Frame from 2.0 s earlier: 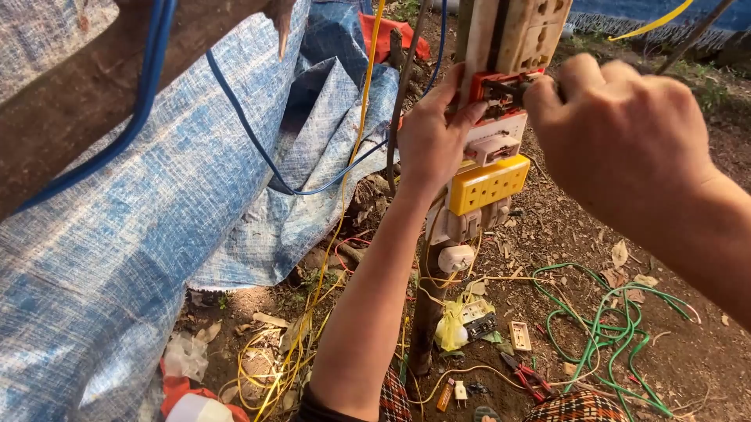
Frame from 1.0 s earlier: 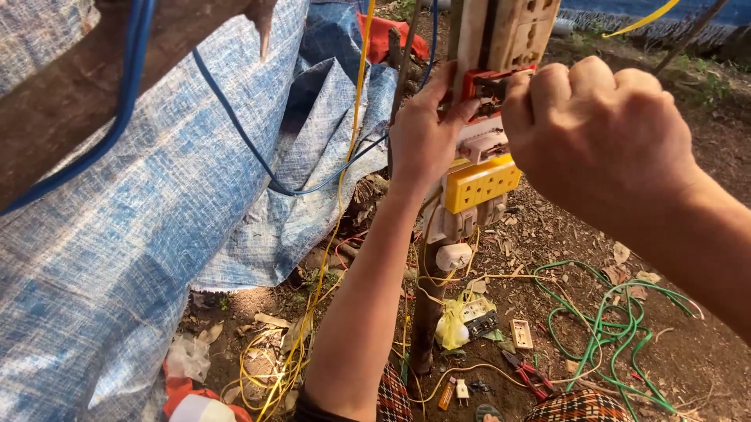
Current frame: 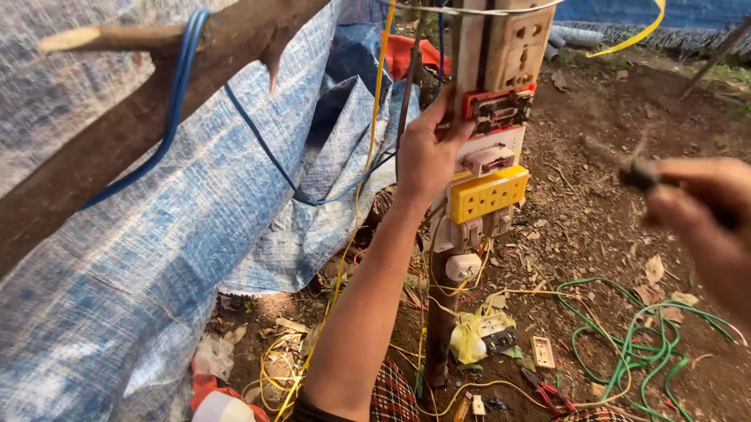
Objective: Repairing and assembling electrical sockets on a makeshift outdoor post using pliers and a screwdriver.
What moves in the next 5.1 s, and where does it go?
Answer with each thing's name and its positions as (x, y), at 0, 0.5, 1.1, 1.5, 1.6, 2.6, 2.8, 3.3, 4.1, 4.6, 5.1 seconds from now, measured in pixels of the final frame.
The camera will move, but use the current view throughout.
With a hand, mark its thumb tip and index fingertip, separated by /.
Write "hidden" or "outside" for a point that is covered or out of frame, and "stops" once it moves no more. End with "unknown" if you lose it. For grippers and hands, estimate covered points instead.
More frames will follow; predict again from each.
black-handled screwdriver: (637, 175) (579, 333) (572, 352) (592, 367) (591, 366) (591, 367) (599, 365) (564, 159) (512, 112) stops
left hand: (471, 127)/(459, 87) (456, 102)/(469, 88) (476, 115)/(459, 84) (473, 136)/(466, 88) (474, 136)/(465, 86) (466, 99)/(469, 76) (468, 99)/(474, 79) (472, 109)/(462, 83) (466, 108)/(466, 92) (473, 110)/(464, 90) (476, 111)/(467, 89)
right hand: (655, 199)/(650, 172) (584, 345)/(576, 335) (579, 366)/(575, 355) (598, 379)/(594, 365) (598, 376)/(594, 363) (598, 382)/(593, 369) (594, 382)/(603, 361) (575, 182)/(583, 157) (534, 110)/(556, 136) (514, 119)/(548, 135) (534, 119)/(537, 100)

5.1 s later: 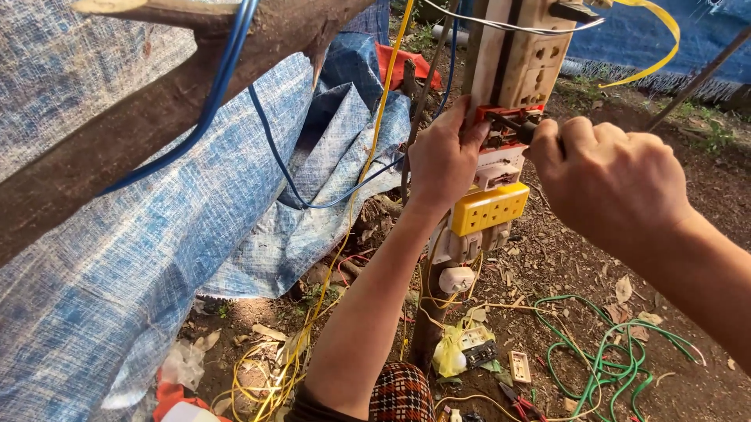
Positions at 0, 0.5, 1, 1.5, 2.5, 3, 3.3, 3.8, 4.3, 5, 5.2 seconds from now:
left hand: (487, 124)/(479, 102) (487, 128)/(481, 111) (488, 126)/(480, 107) (488, 124)/(478, 102) (485, 123)/(477, 108) (486, 122)/(476, 104) (487, 122)/(482, 107) (487, 124)/(477, 101) (490, 123)/(449, 84) (489, 123)/(474, 98) (488, 122)/(476, 100)
right hand: (550, 136)/(553, 118) (537, 145)/(550, 136) (547, 144)/(565, 149) (540, 139)/(552, 141) (533, 128)/(543, 126) (540, 125)/(577, 149) (556, 134)/(575, 135) (540, 131)/(572, 134) (536, 163)/(568, 126) (545, 127)/(567, 133) (531, 129)/(574, 128)

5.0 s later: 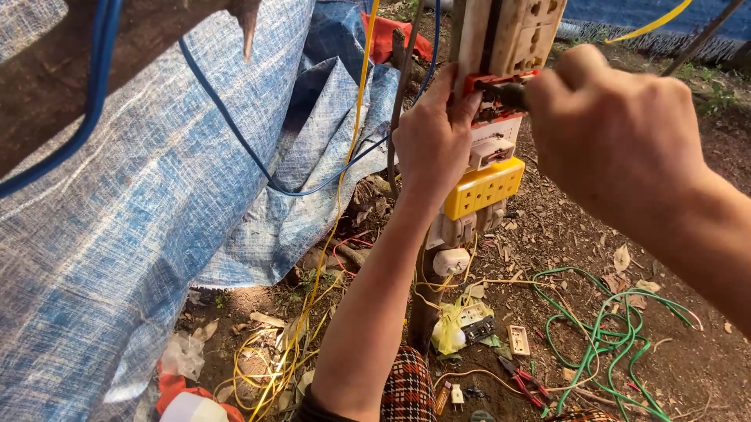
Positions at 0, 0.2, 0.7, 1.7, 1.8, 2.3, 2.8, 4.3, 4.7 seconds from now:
black-handled screwdriver: (512, 95) (519, 89) (515, 90) (521, 90) (521, 88) (519, 84) (522, 86) (522, 94) (640, 156)
left hand: (476, 94)/(459, 66) (475, 93)/(461, 69) (475, 93)/(460, 68) (476, 93)/(464, 67) (477, 94)/(463, 68) (476, 92)/(465, 65) (482, 93)/(467, 65) (482, 94)/(472, 72) (471, 116)/(466, 76)
right hand: (536, 96)/(561, 102) (521, 99)/(569, 95) (527, 98)/(554, 99) (530, 103)/(543, 99) (526, 101)/(574, 77) (530, 124)/(565, 88) (535, 93)/(564, 93) (526, 112)/(574, 114) (640, 181)/(642, 156)

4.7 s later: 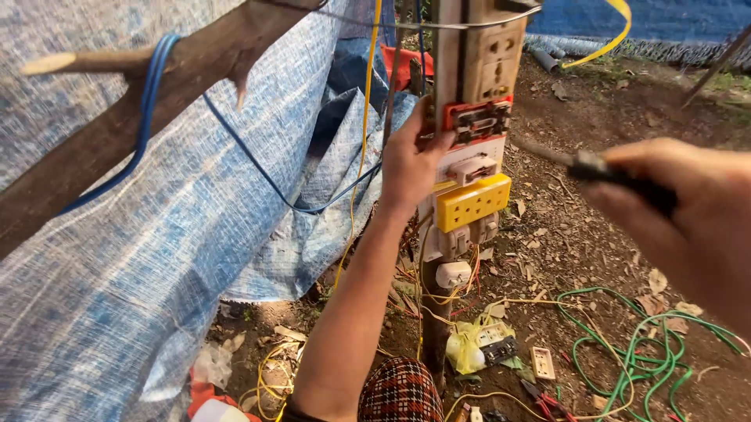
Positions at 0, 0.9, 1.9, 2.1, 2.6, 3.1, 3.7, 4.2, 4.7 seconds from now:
black-handled screwdriver: (589, 168) (554, 366) (497, 128) (486, 122) (483, 115) (489, 118) (483, 122) (492, 124) (594, 381)
left hand: (452, 138)/(445, 104) (428, 103)/(431, 108) (461, 139)/(453, 98) (460, 141)/(448, 98) (451, 139)/(445, 101) (457, 140)/(443, 99) (455, 141)/(447, 101) (457, 142)/(445, 103) (417, 337)/(422, 328)
right hand: (589, 190)/(593, 168) (558, 381)/(549, 366) (502, 133)/(522, 137) (493, 121)/(524, 142) (483, 120)/(518, 144) (498, 125)/(534, 148) (488, 134)/(516, 136) (493, 127)/(534, 149) (594, 392)/(581, 374)

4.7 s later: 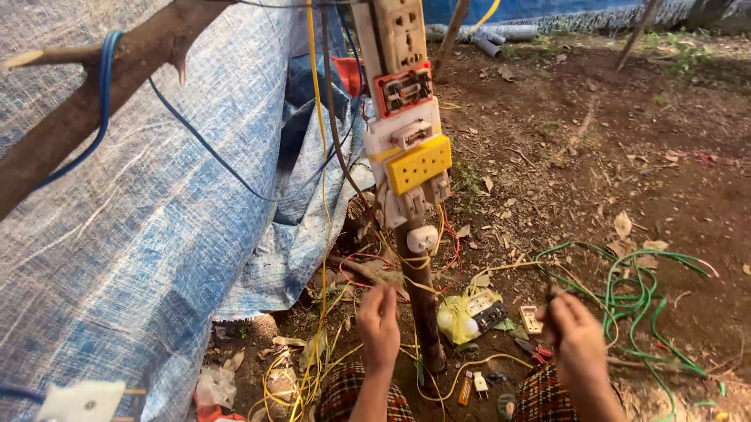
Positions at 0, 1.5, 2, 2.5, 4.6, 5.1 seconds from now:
black-handled screwdriver: (552, 298) hidden hidden (506, 318) (540, 342) (533, 337)
left hand: (392, 291)/(397, 284) (409, 88)/(402, 86) (406, 104)/(404, 84) (395, 109)/(363, 72) unknown

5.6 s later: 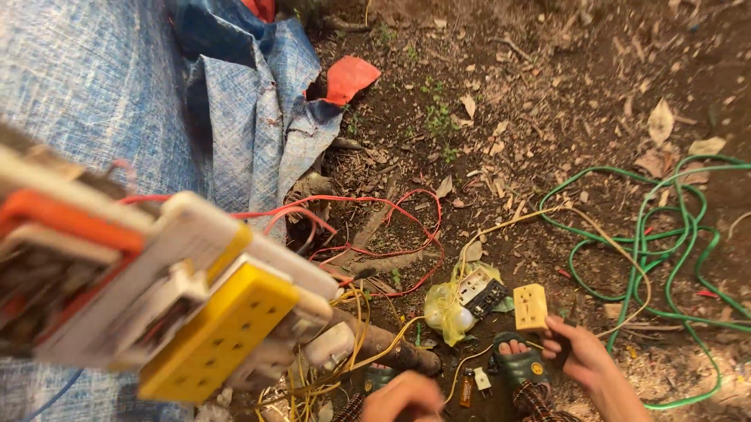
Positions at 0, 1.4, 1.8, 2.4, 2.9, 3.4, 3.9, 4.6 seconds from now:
black-handled screwdriver: (559, 341) outside (301, 388) (179, 354) (317, 373) (405, 349) outside hidden
beige socket cover: (530, 308) outside (171, 347) (87, 312) (191, 314) (273, 293) outside outside
left hand: (446, 409)/(441, 413) outside outside (113, 378)/outside outside outside outside outside
right hand: (545, 320)/(538, 324) outside (260, 356)/(162, 325) (152, 329)/(15, 292) (260, 334)/(192, 298) (337, 319)/(299, 263) outside outside

